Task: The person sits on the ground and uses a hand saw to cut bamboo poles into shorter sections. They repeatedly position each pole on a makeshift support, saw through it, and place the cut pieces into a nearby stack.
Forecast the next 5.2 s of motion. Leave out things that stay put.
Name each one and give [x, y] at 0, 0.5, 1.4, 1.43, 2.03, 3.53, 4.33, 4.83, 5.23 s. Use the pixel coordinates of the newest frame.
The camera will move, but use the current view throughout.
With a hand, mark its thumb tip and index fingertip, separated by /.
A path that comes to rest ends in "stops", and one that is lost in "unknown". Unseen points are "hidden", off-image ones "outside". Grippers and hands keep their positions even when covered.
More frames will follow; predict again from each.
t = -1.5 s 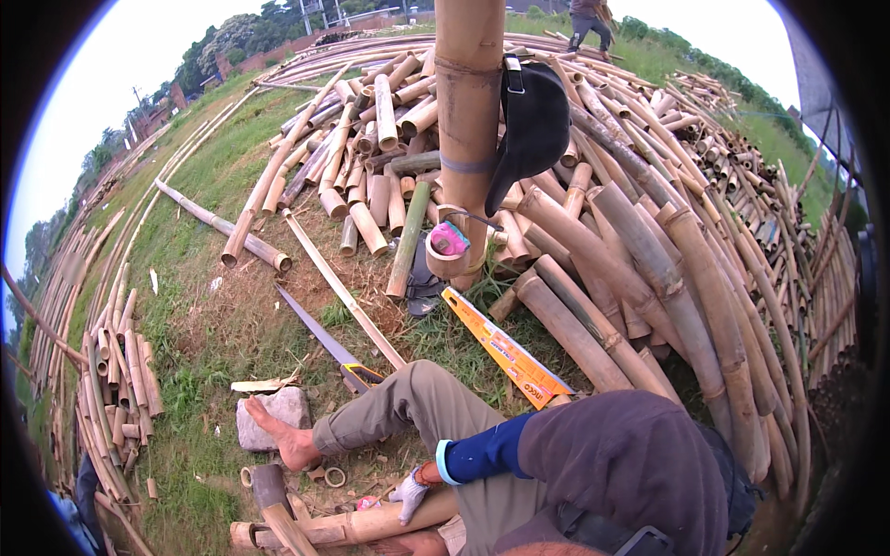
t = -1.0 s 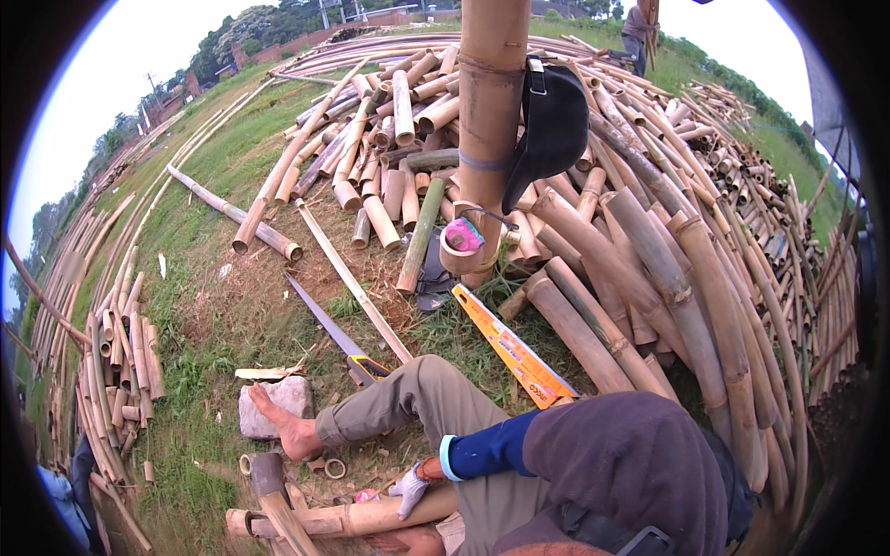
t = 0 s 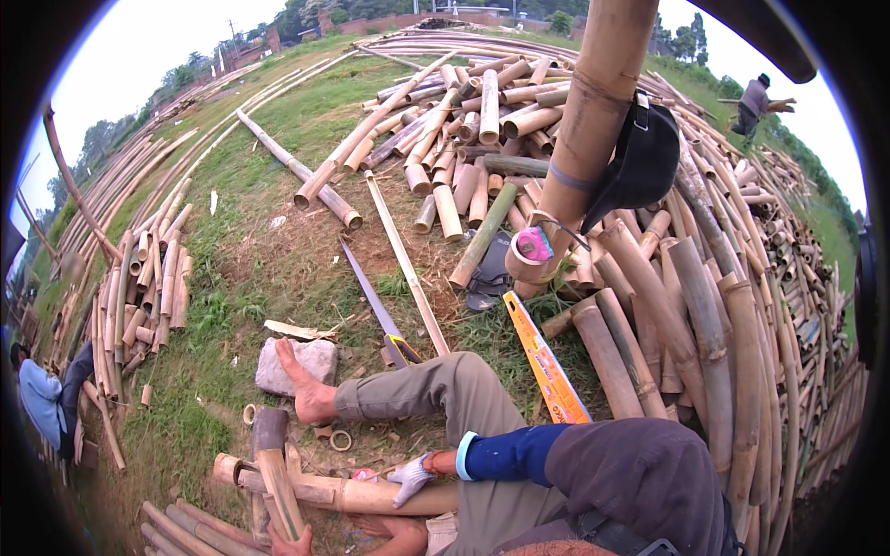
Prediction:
thin bamboo measuring strip: hidden hidden hidden hidden hidden [283, 514] [276, 493] [290, 488] [287, 488]
left hand: [307, 532]/[265, 523] [311, 534]/[272, 520] [312, 537]/[273, 525] [312, 537]/[272, 525] [311, 533]/[272, 522] [314, 528]/[278, 522] [289, 503]/[269, 499] [308, 514]/[261, 501] [306, 514]/[260, 502]
right hand: [395, 509]/[392, 482] [394, 509]/[391, 483] [395, 512]/[393, 488] [395, 512]/[394, 488] [394, 508]/[392, 483] [272, 492]/[258, 462] [280, 490]/[259, 464] [363, 383]/[363, 359] [364, 382]/[370, 364]

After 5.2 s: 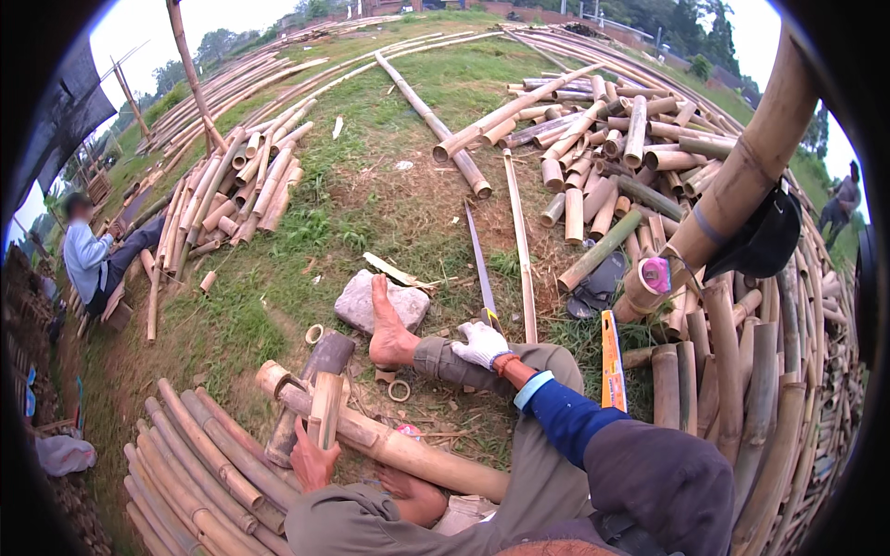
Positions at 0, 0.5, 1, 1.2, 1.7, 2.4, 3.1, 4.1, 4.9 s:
pale bamboo pole with green streak: [323, 417] [322, 417] [324, 416] [326, 412] [327, 414] [326, 417] [316, 460] [321, 483] [321, 479]
hand saw with black and orange handle: [485, 289] [483, 288] [478, 293] [480, 288] [479, 275] [360, 362] [342, 432] [361, 443] [345, 443]
thin bamboo measuring strip: [330, 414] [328, 414] [327, 417] [330, 414] [330, 417] [329, 415] [301, 536] [299, 524] [300, 525]
left hand: [335, 446]/[295, 417] [339, 444]/[300, 416] [338, 447]/[297, 418] [340, 445]/[298, 418] [340, 444]/[301, 416] [339, 444]/[310, 427] [337, 452]/[307, 436] stops
right hand: [453, 344]/[463, 329] [473, 323]/[483, 317] [464, 340]/[472, 342] [465, 338]/[471, 342] [472, 316]/[478, 313] [432, 403]/[427, 377] [421, 448]/[399, 423] [447, 466]/[419, 439] [410, 468]/[390, 437]

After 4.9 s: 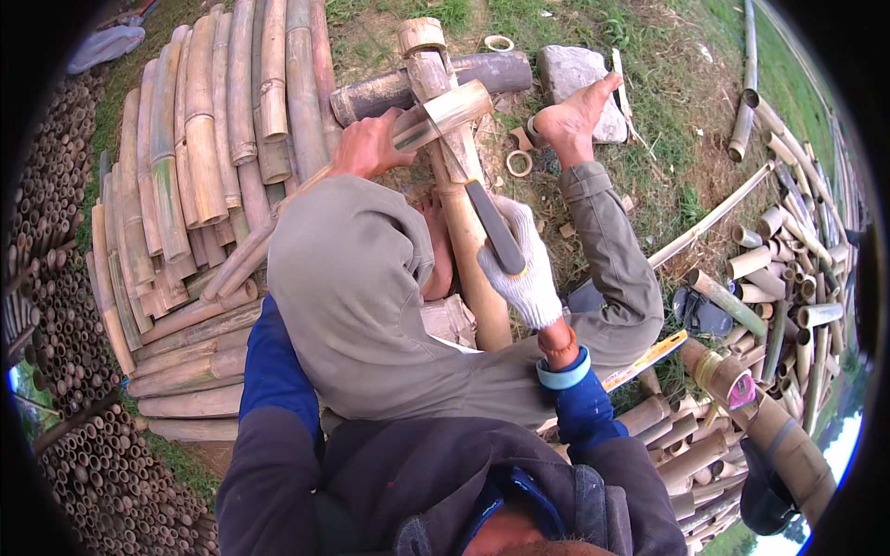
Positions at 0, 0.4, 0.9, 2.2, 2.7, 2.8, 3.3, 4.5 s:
pale bamboo pole with green streak: [362, 161] [339, 170] [328, 181] [369, 160] [371, 149] [372, 150] [375, 163] [375, 163]
hand saw with black and orange handle: [456, 164] [417, 92] [440, 148] [503, 106] [496, 93] [508, 101] [513, 102] [515, 94]
thin bamboo measuring strip: [299, 197] [272, 200] [251, 197] [251, 197] [251, 197] [251, 197] [245, 210] [264, 326]
left hand: [412, 159]/[398, 116] [376, 124]/[349, 102] [404, 149]/[392, 121] [489, 147]/[473, 103] [480, 138]/[473, 96] [486, 142]/[481, 98] [334, 122]/[304, 110] [366, 211]/[350, 169]
right hand: [477, 249]/[494, 202] [444, 157]/[455, 119] [473, 249]/[489, 198] [523, 201]/[538, 164] [516, 183]/[537, 145] [523, 189]/[543, 153] [537, 201]/[555, 170] [535, 199]/[555, 168]

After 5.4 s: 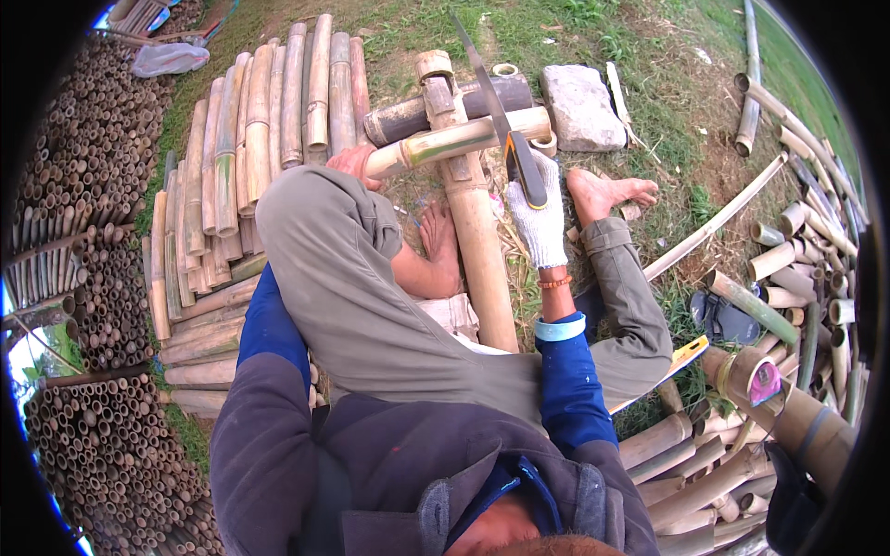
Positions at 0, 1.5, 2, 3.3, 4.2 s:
hand saw with black and orange handle: [498, 117] [482, 139] [487, 136] [493, 146] [532, 83]
left hand: [374, 184]/[372, 151] [459, 150]/[460, 111] [464, 150]/[464, 110] [476, 141]/[475, 111] [475, 143]/[473, 118]
right hand: [504, 184]/[523, 150] [499, 222]/[514, 182] [504, 227]/[520, 184] [513, 251]/[527, 211] [525, 103]/[534, 77]

